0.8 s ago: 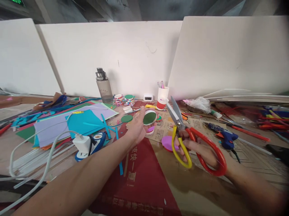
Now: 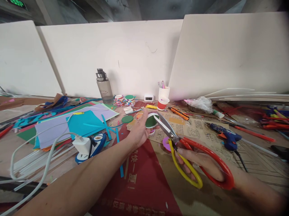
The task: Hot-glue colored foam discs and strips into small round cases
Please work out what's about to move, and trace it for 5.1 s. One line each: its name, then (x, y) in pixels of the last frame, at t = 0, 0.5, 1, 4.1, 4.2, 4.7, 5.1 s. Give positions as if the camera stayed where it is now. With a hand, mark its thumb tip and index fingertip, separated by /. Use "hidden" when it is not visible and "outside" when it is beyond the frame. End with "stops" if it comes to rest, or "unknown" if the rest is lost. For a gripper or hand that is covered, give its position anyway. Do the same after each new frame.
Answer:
scissors with red and yellow handles: (184, 149) (185, 149) (186, 150) hidden hidden (186, 135) (187, 135)
left hand: (148, 107)/(157, 112) (152, 109)/(158, 113) (152, 110)/(158, 113) (145, 108)/(153, 112) (146, 109)/(154, 113) (155, 118)/(153, 115) (156, 120)/(154, 118)
right hand: (177, 150)/(179, 163) (176, 149)/(180, 161) (176, 150)/(187, 164) unknown

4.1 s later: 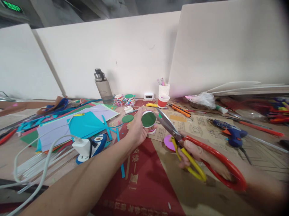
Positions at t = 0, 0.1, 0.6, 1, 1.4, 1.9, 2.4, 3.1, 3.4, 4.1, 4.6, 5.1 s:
white round case with purple base: (149, 119) (149, 120) (149, 119) (150, 120) (151, 121) (152, 121) (152, 121) (152, 122) (151, 122) (159, 122) (163, 121) (170, 125)
green foam disc: (149, 120) (149, 120) (150, 119) (151, 120) (151, 121) (152, 120) (152, 121) (152, 121) (151, 121) (159, 122) (165, 125) (173, 128)
left hand: (144, 107)/(153, 111) (145, 107)/(154, 112) (155, 117)/(153, 114) (156, 118)/(154, 116) (158, 119)/(155, 117) (159, 120)/(157, 118) (159, 120)/(158, 119) (158, 121)/(158, 122) (156, 120)/(159, 119) (159, 117)/(163, 113) (169, 125)/(168, 112) (173, 129)/(176, 118)

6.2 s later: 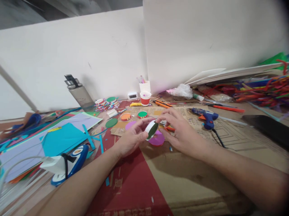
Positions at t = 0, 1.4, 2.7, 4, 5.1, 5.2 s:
white round case with purple base: (151, 129) (150, 131) (140, 123) (153, 133) (145, 123) (142, 124)
green foam disc: (153, 131) (152, 133) (156, 132) (158, 163) stops
left hand: (149, 133)/(155, 119) (151, 134)/(158, 122) (138, 119)/(147, 116) (145, 118)/(158, 123) (136, 115)/(147, 111) (132, 114)/(146, 112)
right hand: (161, 129)/(156, 125) (161, 131)/(154, 127) (163, 131)/(160, 134) (160, 137)/(145, 122) (158, 129)/(154, 116) (159, 126)/(155, 119)

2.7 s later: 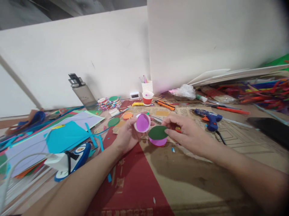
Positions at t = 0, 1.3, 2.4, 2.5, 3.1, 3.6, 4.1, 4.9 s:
white round case with purple base: (142, 123) (156, 133) (147, 123) (144, 124) (139, 124) (134, 122) (137, 121) (141, 120)
green foam disc: (158, 133) (160, 163) stops
scissors with red and yellow handles: (175, 127) (175, 127) (175, 127) (175, 127) (170, 128) (170, 121) (172, 137) (171, 139)
left hand: (140, 119)/(149, 115) (147, 118)/(160, 123) (138, 114)/(149, 111) (135, 113)/(149, 111) (135, 117)/(143, 113) (126, 112)/(138, 112) (131, 111)/(139, 111) (132, 109)/(147, 112)
right hand: (166, 131)/(163, 135) (162, 137)/(147, 122) (160, 129)/(157, 116) (162, 127)/(157, 119) (176, 132)/(172, 126) (167, 134)/(161, 125) (162, 140)/(167, 147) (162, 142)/(171, 150)

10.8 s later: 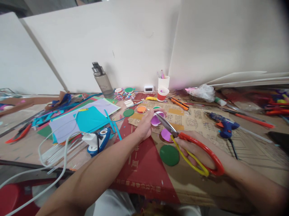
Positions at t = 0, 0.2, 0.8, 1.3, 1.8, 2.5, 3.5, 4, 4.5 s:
white round case with purple base: (157, 119) (157, 119) (157, 119) (157, 119) (154, 117) (155, 118) (155, 118) (154, 117) (151, 116)
scissors with red and yellow handles: (183, 141) (183, 141) (183, 141) (183, 141) (183, 140) (184, 137) (185, 138) (184, 137) (187, 128)
left hand: (156, 108)/(163, 110) (156, 108)/(163, 110) (155, 108)/(162, 110) (155, 108)/(163, 111) (153, 107)/(159, 109) (153, 108)/(161, 110) (153, 107)/(162, 109) (153, 107)/(161, 109) (149, 107)/(156, 109)
right hand: (172, 142)/(181, 151) (172, 143)/(181, 151) (171, 143)/(180, 149) (170, 144)/(181, 148) (172, 140)/(176, 146) (175, 133)/(181, 145) (175, 139)/(182, 147) (174, 135)/(182, 144) (181, 132)/(179, 128)

